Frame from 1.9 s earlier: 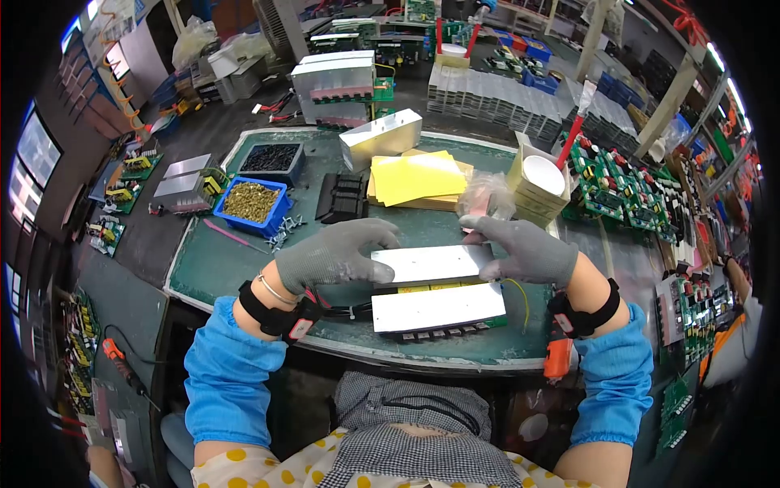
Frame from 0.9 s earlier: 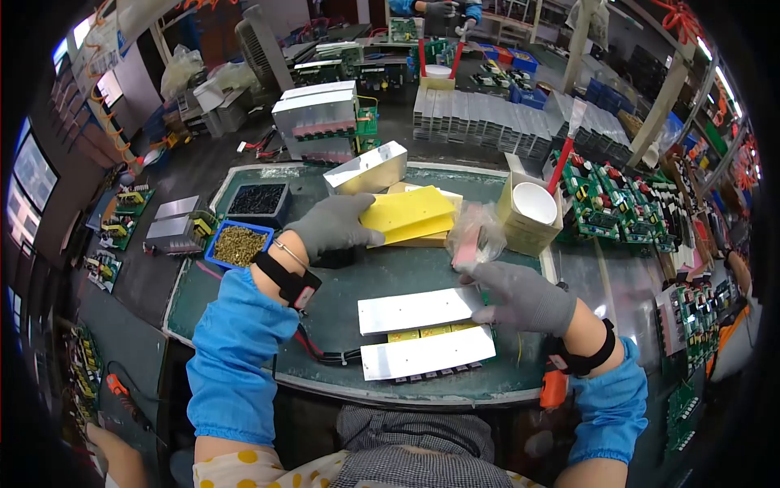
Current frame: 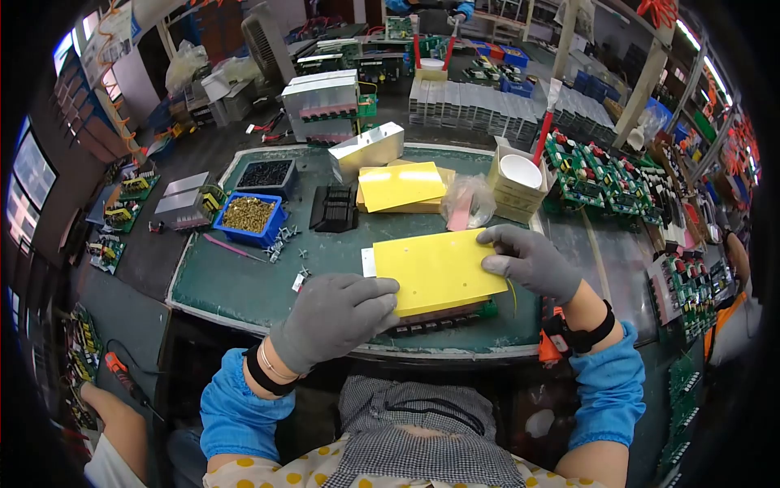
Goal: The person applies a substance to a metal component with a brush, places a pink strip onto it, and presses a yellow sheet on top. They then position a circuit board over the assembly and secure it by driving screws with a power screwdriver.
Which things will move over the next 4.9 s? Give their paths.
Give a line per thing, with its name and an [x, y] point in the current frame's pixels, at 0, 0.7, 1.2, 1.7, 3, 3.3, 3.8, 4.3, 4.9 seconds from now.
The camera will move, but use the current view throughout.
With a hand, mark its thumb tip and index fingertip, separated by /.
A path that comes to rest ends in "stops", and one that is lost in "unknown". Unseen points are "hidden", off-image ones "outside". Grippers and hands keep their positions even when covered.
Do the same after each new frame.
yellow insulating sheet: [439, 271] [428, 276] [427, 275] [426, 274] [425, 271] [413, 277] stops
left hand: [390, 319]/[389, 304] [383, 273]/[368, 238] [382, 263]/[372, 233] [380, 275]/[365, 235] [389, 277]/[370, 234] [304, 210]/[296, 190] [272, 178]/[264, 171] [269, 160]/[267, 162] [349, 232]/[362, 241]
right hand: [487, 265]/[483, 243] [475, 272]/[473, 247] [472, 269]/[473, 243] [473, 268]/[477, 243] [471, 280]/[474, 233] [490, 269]/[500, 212] [495, 290]/[496, 243] [484, 290]/[483, 245] [399, 235]/[375, 189]

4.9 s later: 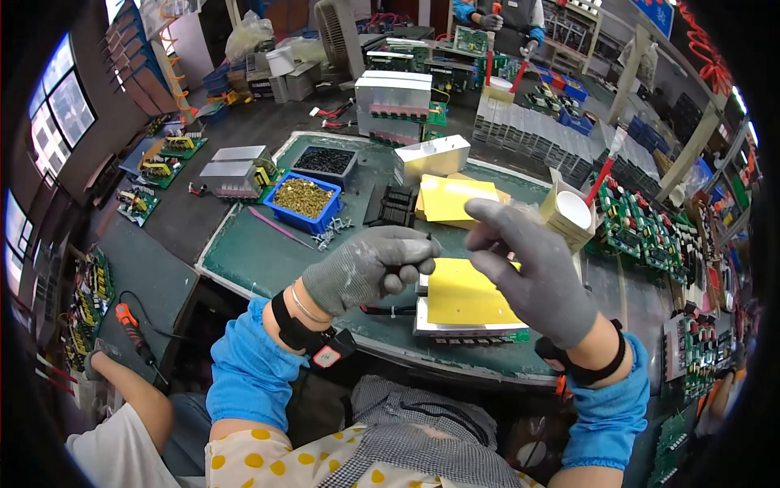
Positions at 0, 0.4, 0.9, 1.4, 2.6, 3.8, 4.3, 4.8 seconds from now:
small black plastic spacer: [429, 239] [450, 287] [459, 271] hidden [456, 272] stops
left hand: [426, 242]/[434, 252] [441, 282]/[447, 291] [376, 264]/[390, 264] [387, 268]/[401, 261] [383, 256]/[395, 241] [395, 242]/[412, 257] [420, 248]/[436, 285] [373, 226]/[442, 241]
right hand: [481, 256]/[472, 209] [461, 280]/[449, 241] [467, 260]/[464, 240] [459, 262]/[456, 255] [510, 267]/[506, 247] [500, 267]/[498, 250] [438, 278]/[438, 238] [461, 290]/[455, 252]

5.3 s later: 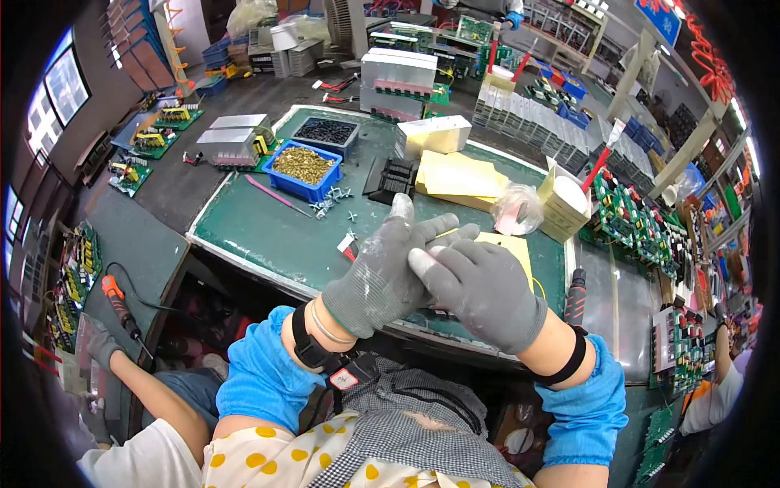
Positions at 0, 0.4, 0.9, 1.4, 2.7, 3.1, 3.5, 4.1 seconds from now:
small black plastic spacer: hidden [479, 260] [468, 277] [464, 279] stops
small black plastic spacer: hidden hidden hidden hidden [515, 275] [503, 283] stops
left hand: [401, 194]/[462, 223] [408, 242]/[420, 193] [422, 307]/[408, 205] [424, 307]/[412, 213] [425, 308]/[415, 220] stops
right hand: [441, 284]/[418, 250] [490, 255]/[491, 236] [474, 272]/[472, 255] [472, 277]/[468, 260] [524, 270]/[526, 255] [509, 278]/[512, 267] [510, 279]/[512, 267] [504, 287]/[502, 269]

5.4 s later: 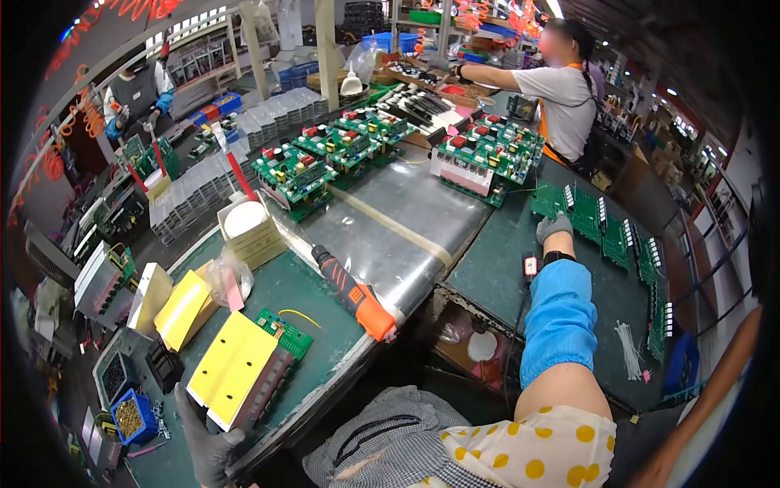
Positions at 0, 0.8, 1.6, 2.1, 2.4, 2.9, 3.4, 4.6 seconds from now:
green circuit board with red capacitors: [555, 205] [619, 172] [147, 310] [232, 319] [242, 219] [226, 330] [227, 354] [229, 364]
left hand: [247, 438]/[182, 383] [204, 449]/[136, 399] [156, 396]/[186, 351] [211, 422]/[236, 372] [170, 422]/[150, 374] [248, 444]/[172, 389] [240, 431]/[175, 387] [230, 418]/[158, 357]
right hand: [562, 212]/[552, 213] [629, 209]/[634, 202] [271, 322]/[232, 304] [249, 353]/[228, 327] [287, 310]/[256, 243] [282, 332]/[207, 290] [271, 338]/[204, 313] [272, 341]/[212, 322]

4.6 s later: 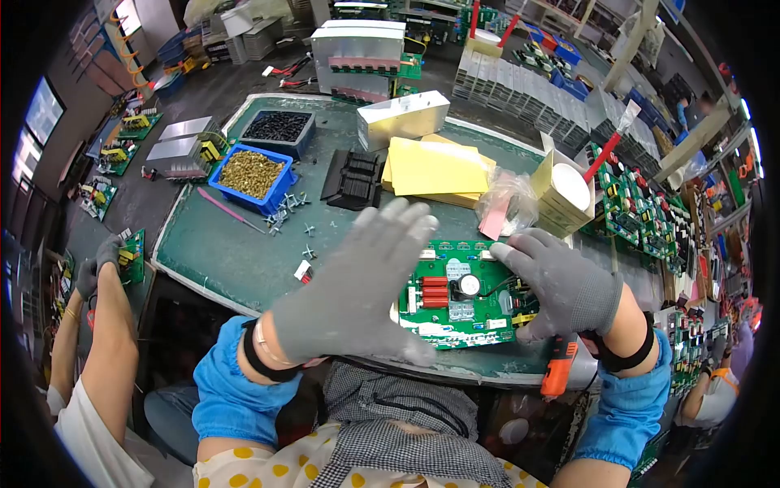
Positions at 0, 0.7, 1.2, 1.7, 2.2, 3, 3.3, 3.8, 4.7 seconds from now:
left hand: [429, 358]/[425, 217] [436, 354]/[429, 240] [430, 348]/[431, 241] [430, 347]/[428, 243] [428, 345]/[427, 239] [383, 343]/[380, 248] [381, 345]/[375, 248] [444, 349]/[435, 244] [415, 361]/[410, 229]
right hand: [527, 331]/[500, 248] [518, 341]/[502, 250] [514, 342]/[498, 249] [481, 345]/[475, 248] [482, 348]/[460, 244] [487, 351]/[453, 246] [482, 348]/[449, 247] [480, 344]/[465, 254] [459, 351]/[467, 253]

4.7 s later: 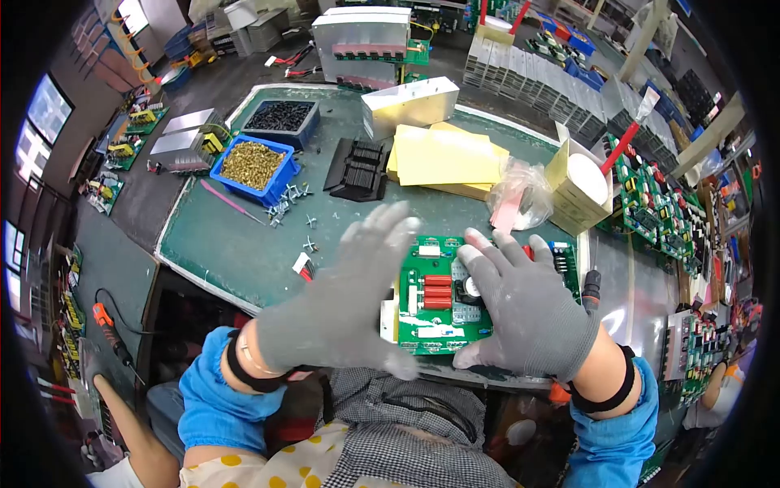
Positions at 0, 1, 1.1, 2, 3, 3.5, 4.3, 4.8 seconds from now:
green circuit board with red capacitors: [463, 295] [461, 300] [462, 296] [459, 309] [451, 303] [424, 286] [422, 281] [423, 288]
red and black cable with white connector: [305, 270] [305, 270] [305, 270] hidden [329, 289] [318, 250] [328, 297] [306, 262]
left hand: [413, 366]/[411, 222] [433, 352]/[439, 241] [435, 349]/[439, 239] [430, 358]/[453, 265] [321, 257]/[333, 261] [324, 247]/[326, 230] [308, 253]/[325, 262] [292, 231]/[316, 226]
right hand: [463, 355]/[474, 249] [461, 356]/[475, 260] [458, 352]/[476, 256] [468, 356]/[470, 265] [463, 356]/[457, 256] [451, 295]/[438, 272] [443, 274]/[437, 262] [449, 303]/[443, 271]

